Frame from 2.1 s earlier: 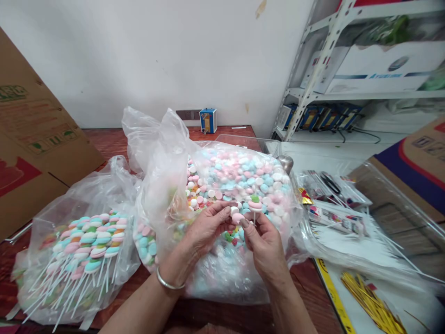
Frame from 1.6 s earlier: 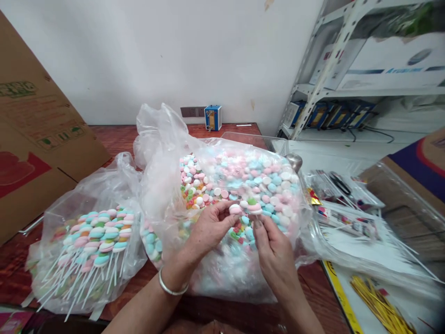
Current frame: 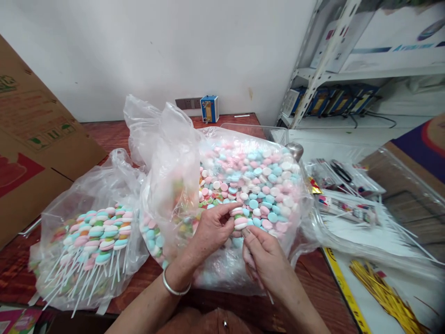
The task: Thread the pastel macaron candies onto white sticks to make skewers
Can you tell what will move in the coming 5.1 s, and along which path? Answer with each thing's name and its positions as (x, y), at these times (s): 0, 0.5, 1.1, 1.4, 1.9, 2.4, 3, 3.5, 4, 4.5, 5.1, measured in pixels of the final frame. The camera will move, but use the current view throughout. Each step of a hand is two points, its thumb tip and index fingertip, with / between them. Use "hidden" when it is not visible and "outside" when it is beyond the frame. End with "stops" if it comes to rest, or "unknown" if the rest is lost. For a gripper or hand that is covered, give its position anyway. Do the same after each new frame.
white stick skewer with pink macarons: (241, 224) (213, 218) (219, 223) (231, 215) (216, 217) (207, 218) (213, 228) (217, 228) (231, 234) (241, 189) (254, 192)
pink macaron candy: (237, 212) (207, 206) (219, 209) (224, 210) (208, 214) (199, 214) (205, 225) (211, 220) (226, 227) (237, 184) (251, 183)
clear plastic bag of gummy rings: (177, 181) (177, 181) (177, 181) (160, 185) (156, 191) (155, 191) (153, 195) (170, 180) stops
left hand: (239, 219)/(244, 204) (208, 190)/(213, 207) (215, 205)/(226, 210) (189, 199)/(189, 193) (188, 211)/(192, 207) (188, 212)/(192, 210) (193, 222)/(195, 222) (196, 214)/(198, 197) (223, 211)/(232, 220) (230, 195)/(237, 196) (246, 212)/(244, 211)
right hand: (242, 227)/(234, 237) (230, 237)/(223, 238) (223, 232)/(215, 233) (242, 224)/(240, 229) (227, 223)/(228, 229) (217, 223)/(218, 230) (230, 236)/(227, 243) (225, 235)/(220, 245) (242, 251)/(229, 246) (248, 202)/(244, 202) (252, 206)/(249, 212)

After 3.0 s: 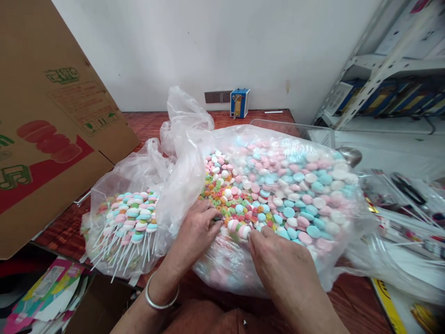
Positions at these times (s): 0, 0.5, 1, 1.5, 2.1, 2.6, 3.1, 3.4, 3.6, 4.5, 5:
white stick skewer with pink macarons: (242, 230) (249, 231) (267, 242) (275, 193) (295, 200) (293, 203) (291, 222) (278, 238) (279, 239) (262, 232) (248, 233)
pink macaron candy: (234, 225) (242, 222) (261, 233) (271, 187) (292, 188) (291, 192) (285, 209) (272, 224) (273, 225) (258, 220) (246, 226)
blue macaron candy: hidden hidden hidden hidden (281, 219) (281, 215) (262, 202) (261, 199) (261, 200) (256, 202) (242, 211)
clear plastic bag of gummy rings: (189, 187) (213, 179) stops
left hand: (221, 219)/(223, 220) (231, 214)/(232, 196) (263, 216)/(270, 227) (262, 198)/(270, 200) (287, 221)/(282, 219) (288, 220)/(277, 212) (273, 206)/(260, 199) (267, 204)/(255, 196) (267, 206)/(256, 196) (255, 188)/(257, 197) (246, 204)/(244, 191)
right hand: (261, 242)/(257, 249) (257, 241)/(251, 250) (276, 263)/(260, 253) (283, 209)/(277, 208) (292, 214)/(286, 220) (283, 219)/(279, 215) (293, 238)/(283, 246) (286, 257)/(272, 265) (287, 257)/(272, 264) (264, 249)/(253, 253) (259, 256)/(246, 255)

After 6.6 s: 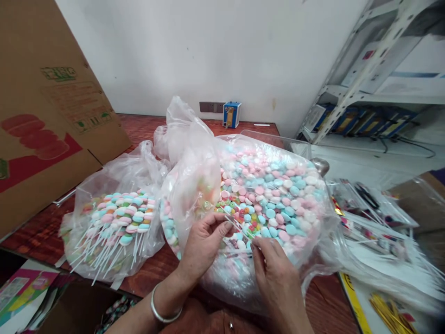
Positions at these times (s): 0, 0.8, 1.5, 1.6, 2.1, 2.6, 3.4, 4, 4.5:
white stick skewer with blue macarons: (243, 252) (307, 229) (280, 221) (278, 225) (278, 228) (259, 236) (256, 235) (235, 215) (230, 217)
blue macaron candy: hidden hidden (260, 223) (261, 225) (260, 222) (248, 209) (254, 228) (234, 214) (229, 216)
clear plastic bag of gummy rings: (195, 184) (195, 184) (195, 184) (195, 184) (195, 184) (195, 184) (195, 184) (184, 185) (179, 188)
left hand: (232, 222)/(233, 224) (247, 211)/(254, 213) (259, 225)/(258, 220) (261, 229)/(260, 223) (264, 230)/(260, 216) (254, 217)/(249, 207) (249, 233)/(259, 225) (198, 212)/(201, 210) (206, 212)/(210, 209)
right hand: (256, 246)/(250, 246) (303, 236)/(296, 228) (270, 220)/(266, 221) (270, 223)/(265, 225) (263, 225)/(261, 223) (264, 252)/(262, 275) (258, 243)/(250, 256) (251, 224)/(245, 225) (249, 224)/(241, 225)

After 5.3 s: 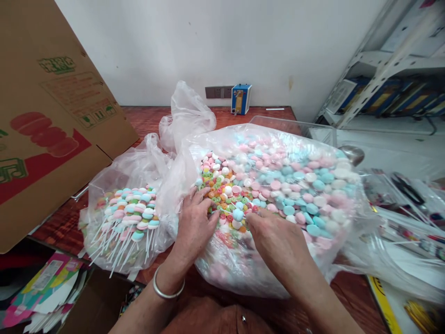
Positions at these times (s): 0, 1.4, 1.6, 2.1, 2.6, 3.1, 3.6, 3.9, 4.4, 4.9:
white stick skewer with blue macarons: (239, 215) (242, 215) (237, 215) (241, 217) (239, 229) (240, 236) (233, 214) (229, 212) (258, 230) (294, 207)
blue macaron candy: (238, 214) (241, 214) (236, 214) (240, 216) (238, 228) (239, 235) (232, 213) (229, 211) (258, 229) (294, 208)
clear plastic bag of gummy rings: (186, 187) (187, 187) (186, 187) (184, 184) (186, 187) (186, 187) (189, 182) (189, 181) (241, 164) (241, 164)
left hand: (215, 209)/(216, 210) (216, 209)/(219, 209) (216, 209)/(219, 209) (216, 205)/(218, 197) (233, 211)/(228, 202) (219, 200)/(217, 193) (204, 205)/(215, 198) (204, 202)/(212, 194) (256, 213)/(257, 211) (279, 197)/(284, 201)
right hand: (258, 223)/(253, 229) (262, 224)/(256, 230) (256, 223)/(250, 228) (249, 224)/(247, 234) (250, 234)/(248, 244) (251, 241)/(252, 250) (250, 225)/(244, 229) (242, 223)/(238, 229) (266, 247)/(253, 243) (290, 218)/(284, 226)

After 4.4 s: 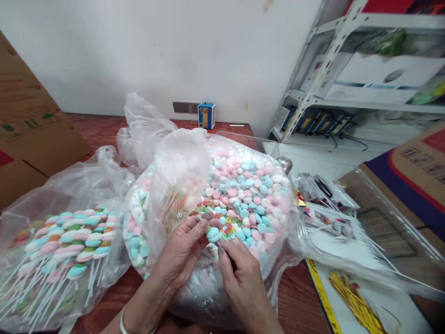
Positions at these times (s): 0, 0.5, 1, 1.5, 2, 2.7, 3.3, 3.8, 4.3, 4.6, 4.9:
white stick skewer with blue macarons: (214, 236) (245, 210) (244, 199) (245, 207) (236, 234) (234, 235) (224, 228) (220, 218) (207, 237) (195, 231) (191, 229)
blue macaron candy: (213, 235) (245, 211) (244, 199) (245, 207) (236, 235) (235, 236) (224, 229) (221, 220) (209, 238) (196, 232) (192, 231)
blue macaron candy: hidden hidden (232, 202) (237, 216) (220, 206) (222, 209) (222, 210) (215, 207) (201, 225) (188, 221) (182, 221)
clear plastic bag of gummy rings: (179, 186) (179, 186) (179, 186) (179, 186) (179, 186) (179, 186) (179, 186) (154, 187) (140, 196) (141, 193) (138, 192)
left hand: (209, 220)/(213, 218) (231, 203)/(237, 206) (234, 202)/(233, 203) (244, 221)/(241, 213) (227, 209)/(221, 203) (224, 214)/(223, 206) (219, 216)/(224, 208) (177, 210)/(180, 195) (171, 213)/(171, 214) (172, 214)/(172, 217) (175, 216)/(176, 219)
right hand: (222, 251)/(211, 250) (242, 221)/(239, 229) (242, 211)/(238, 212) (242, 218)/(238, 220) (241, 249)/(239, 266) (235, 249)/(228, 259) (224, 237)/(219, 250) (226, 231)/(223, 243) (215, 246)/(212, 258) (205, 240)/(202, 250) (200, 239)/(197, 250)

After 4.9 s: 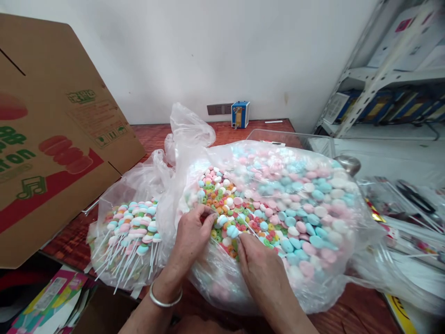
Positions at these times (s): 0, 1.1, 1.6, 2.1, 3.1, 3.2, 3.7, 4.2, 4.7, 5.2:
white stick skewer with blue macarons: (232, 230) (248, 229) (251, 225) (266, 229) (304, 219) (306, 218) (304, 218) (286, 248) (285, 249) (278, 239)
blue macaron candy: (232, 232) (250, 231) (250, 227) (267, 230) (305, 223) (307, 224) (304, 223) (289, 253) (288, 253) (279, 243)
blue macaron candy: (222, 221) (242, 216) (244, 213) (261, 220) (304, 207) (306, 206) (304, 206) (279, 236) (280, 237) (274, 228)
blue macaron candy: hidden hidden hidden hidden (285, 230) (287, 228) (281, 226) (265, 210) (268, 214) (269, 213)
clear plastic bag of gummy rings: (188, 190) (243, 179) stops
left hand: (216, 215)/(217, 218) (239, 206)/(234, 208) (247, 201)/(251, 205) (261, 209)/(271, 216) (296, 217)/(293, 221) (292, 215)/(293, 222) (294, 233)/(284, 222) (269, 210)/(265, 205) (272, 217)/(269, 207) (268, 216)/(267, 208)
right hand: (241, 241)/(238, 252) (258, 245)/(249, 243) (262, 244)/(248, 237) (274, 239)/(268, 244) (292, 231)/(282, 219) (293, 228)/(283, 218) (290, 227)/(282, 219) (288, 263)/(277, 279) (288, 262)/(269, 270) (277, 248)/(269, 263)

